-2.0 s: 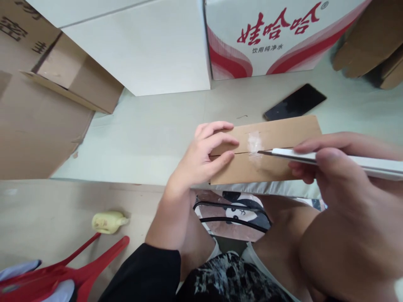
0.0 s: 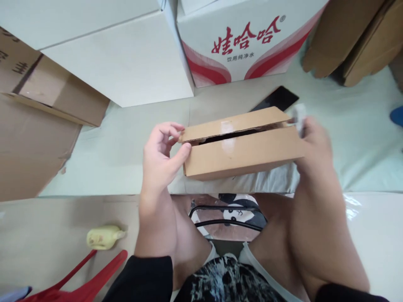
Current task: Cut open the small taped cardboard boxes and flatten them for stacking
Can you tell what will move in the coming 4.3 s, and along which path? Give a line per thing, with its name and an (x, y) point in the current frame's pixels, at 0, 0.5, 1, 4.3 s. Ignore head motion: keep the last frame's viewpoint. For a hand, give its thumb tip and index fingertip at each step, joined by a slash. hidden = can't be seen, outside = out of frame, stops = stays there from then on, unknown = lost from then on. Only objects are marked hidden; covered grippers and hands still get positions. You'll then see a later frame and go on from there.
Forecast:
white utility knife: (300, 117) hidden hidden (266, 150)
small brown cardboard box: (241, 147) (239, 146) (255, 152) (164, 124)
left hand: (189, 144)/(179, 140) (177, 136)/(186, 135) (194, 167)/(208, 160) (144, 119)/(157, 127)
right hand: (283, 131)/(282, 125) (263, 145)/(259, 142) (286, 144)/(255, 130) (230, 162)/(219, 156)

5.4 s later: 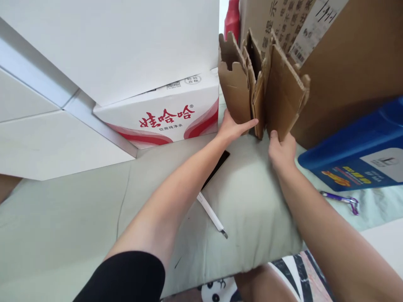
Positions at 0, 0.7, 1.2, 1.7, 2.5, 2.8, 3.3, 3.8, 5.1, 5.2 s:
small brown cardboard box: (285, 91) (241, 90) (151, 213) stops
small brown cardboard box: outside outside outside outside outside (25, 250) (133, 251) (130, 247) (138, 243) (141, 242)
bunch of flattened cardboard boxes: (242, 84) (231, 85) (155, 171) stops
left hand: (258, 120)/(240, 104) (246, 123)/(243, 113) (160, 208)/(166, 204) outside outside unknown

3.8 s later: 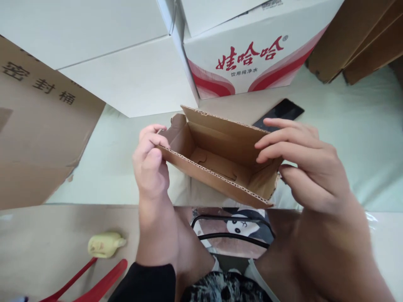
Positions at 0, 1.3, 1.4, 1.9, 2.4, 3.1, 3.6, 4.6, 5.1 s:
small brown cardboard box: (219, 158) (219, 160) (221, 160) (224, 172) (222, 175) (217, 172) (214, 176) (208, 167) (210, 166)
left hand: (159, 149)/(170, 153) (159, 150)/(160, 147) (162, 156)/(163, 142) (167, 188)/(173, 148) (164, 200)/(161, 179) (189, 168)/(173, 136) (186, 160)/(185, 146) unknown
right hand: (277, 162)/(260, 166) (249, 159)/(242, 150) (249, 160)/(241, 151) (247, 164)/(240, 156) (243, 165)/(235, 161) (253, 171)/(232, 159) (234, 220)/(219, 176) (257, 162)/(241, 128) (238, 182)/(238, 127)

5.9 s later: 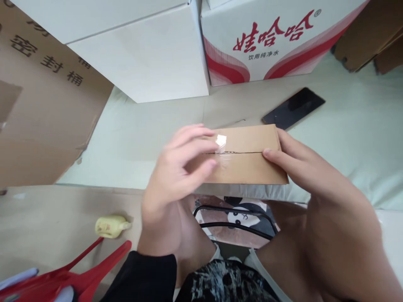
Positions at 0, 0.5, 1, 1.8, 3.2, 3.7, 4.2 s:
white utility knife: hidden (283, 149) (281, 153) (274, 165) (282, 169) hidden hidden
left hand: (207, 156)/(214, 150) (223, 166)/(224, 159) (224, 167)/(221, 150) (227, 166)/(223, 151) (228, 166)/(222, 151) (184, 160)/(193, 151) (177, 144)/(173, 142)
right hand: (263, 141)/(255, 133) (281, 154)/(283, 152) unknown

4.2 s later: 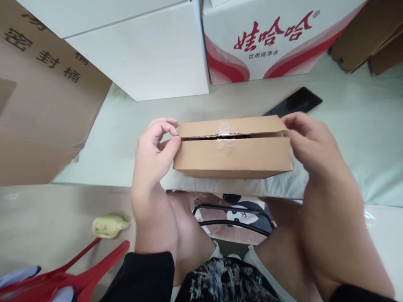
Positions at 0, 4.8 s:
small brown cardboard box: (232, 147) (178, 107)
left hand: (179, 140)/(175, 139) (161, 106)/(171, 111)
right hand: (283, 130)/(280, 129) (313, 148)/(265, 138)

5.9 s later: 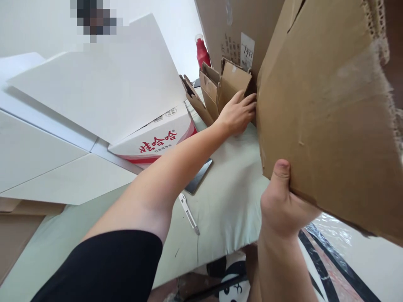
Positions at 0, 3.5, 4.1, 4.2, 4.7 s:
small brown cardboard box: hidden outside (66, 283) (87, 283) (96, 272)
left hand: (244, 121)/(254, 116) (21, 300)/outside outside outside/(29, 278) (41, 281)/(60, 252)
right hand: (277, 161)/(287, 152) (15, 238)/(7, 240) (58, 274)/(73, 289) (88, 270)/(103, 290) (143, 236)/(146, 239)

